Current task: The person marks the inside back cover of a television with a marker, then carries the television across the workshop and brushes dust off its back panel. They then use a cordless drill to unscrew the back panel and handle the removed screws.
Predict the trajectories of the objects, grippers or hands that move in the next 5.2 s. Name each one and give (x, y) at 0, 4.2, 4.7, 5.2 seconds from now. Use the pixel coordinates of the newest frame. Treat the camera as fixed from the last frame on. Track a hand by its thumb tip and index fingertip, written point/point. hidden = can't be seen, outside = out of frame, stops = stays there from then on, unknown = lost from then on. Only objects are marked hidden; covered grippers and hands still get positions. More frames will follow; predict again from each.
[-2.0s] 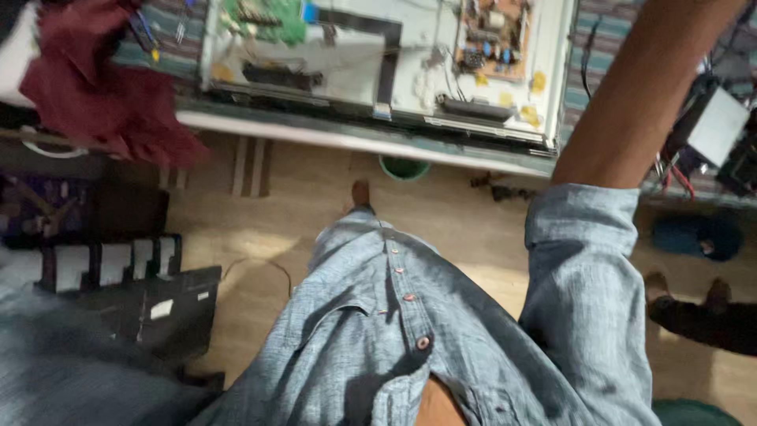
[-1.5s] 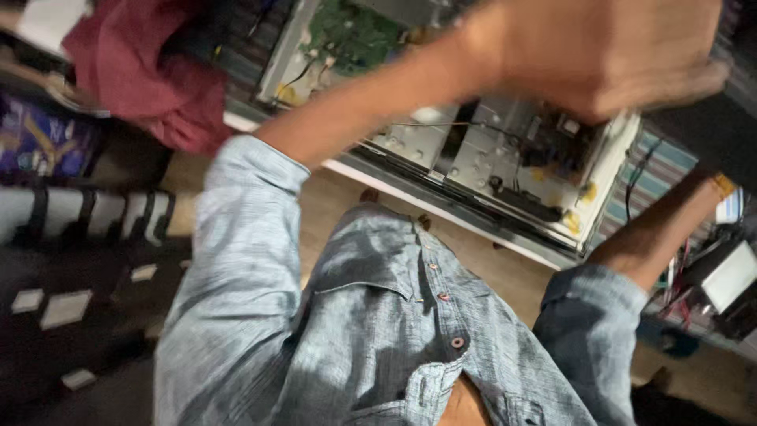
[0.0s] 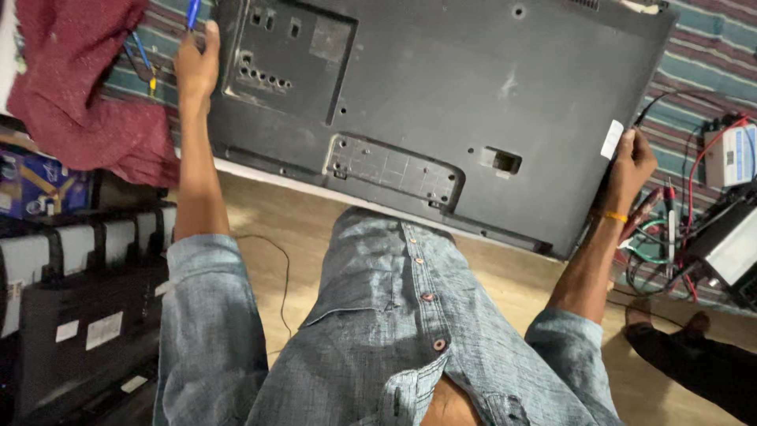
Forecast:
black television back cover: (426, 112) (441, 57) (419, 62) (419, 62)
blue and black cordless drill: hidden outside (731, 43) (618, 116)
left hand: (213, 9)/(205, 26) (203, 92)/(206, 114) unknown

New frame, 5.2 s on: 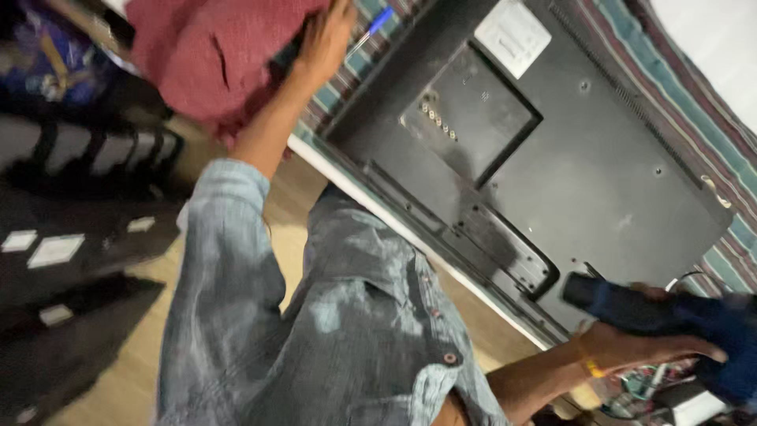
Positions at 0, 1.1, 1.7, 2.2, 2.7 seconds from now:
blue and black cordless drill: (692, 322) (458, 199) (481, 44) (492, 37) (500, 32)
red speckled cloth: (213, 59) (213, 59) (201, 10) (192, 22) (184, 33)
left hand: (348, 17)/(353, 6) (395, 69)/(409, 78) outside unknown
right hand: (709, 353)/(694, 301) (436, 231)/(486, 202) (468, 115)/(496, 96) unknown

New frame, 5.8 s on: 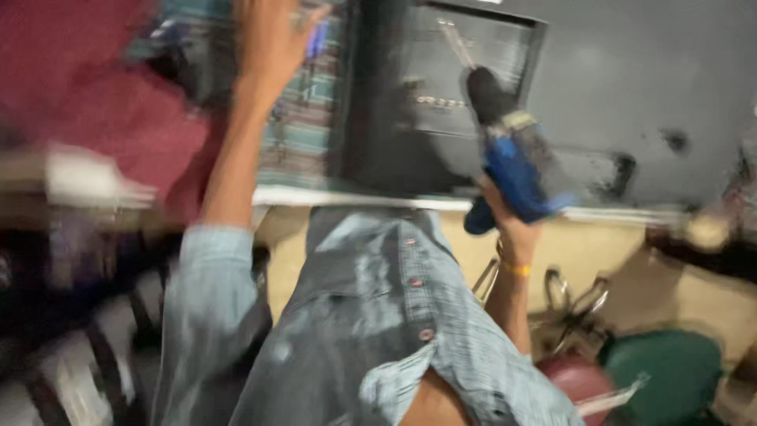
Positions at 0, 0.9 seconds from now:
blue and black cordless drill: (511, 160) (472, 116)
left hand: (321, 17)/outside (325, 75)/(312, 49)
right hand: (486, 181)/(521, 152) (490, 130)/(478, 81)

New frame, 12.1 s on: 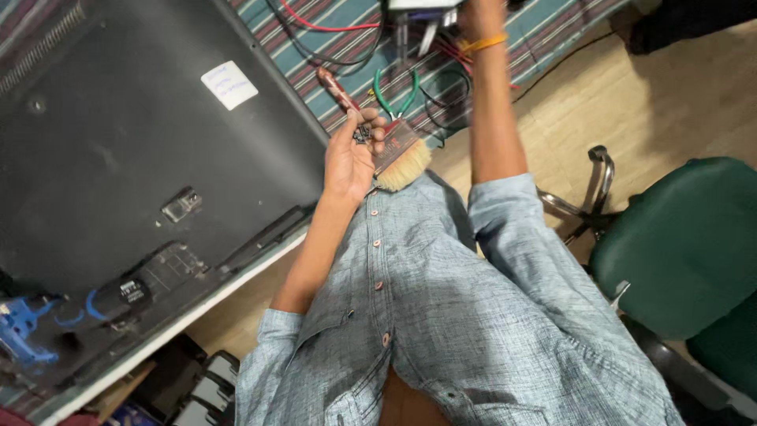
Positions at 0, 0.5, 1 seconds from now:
handful of small black screws: (363, 133) (359, 138) (292, 145)
left hand: (350, 109)/(374, 111) (345, 117)/(368, 116) (274, 134)/(295, 113)

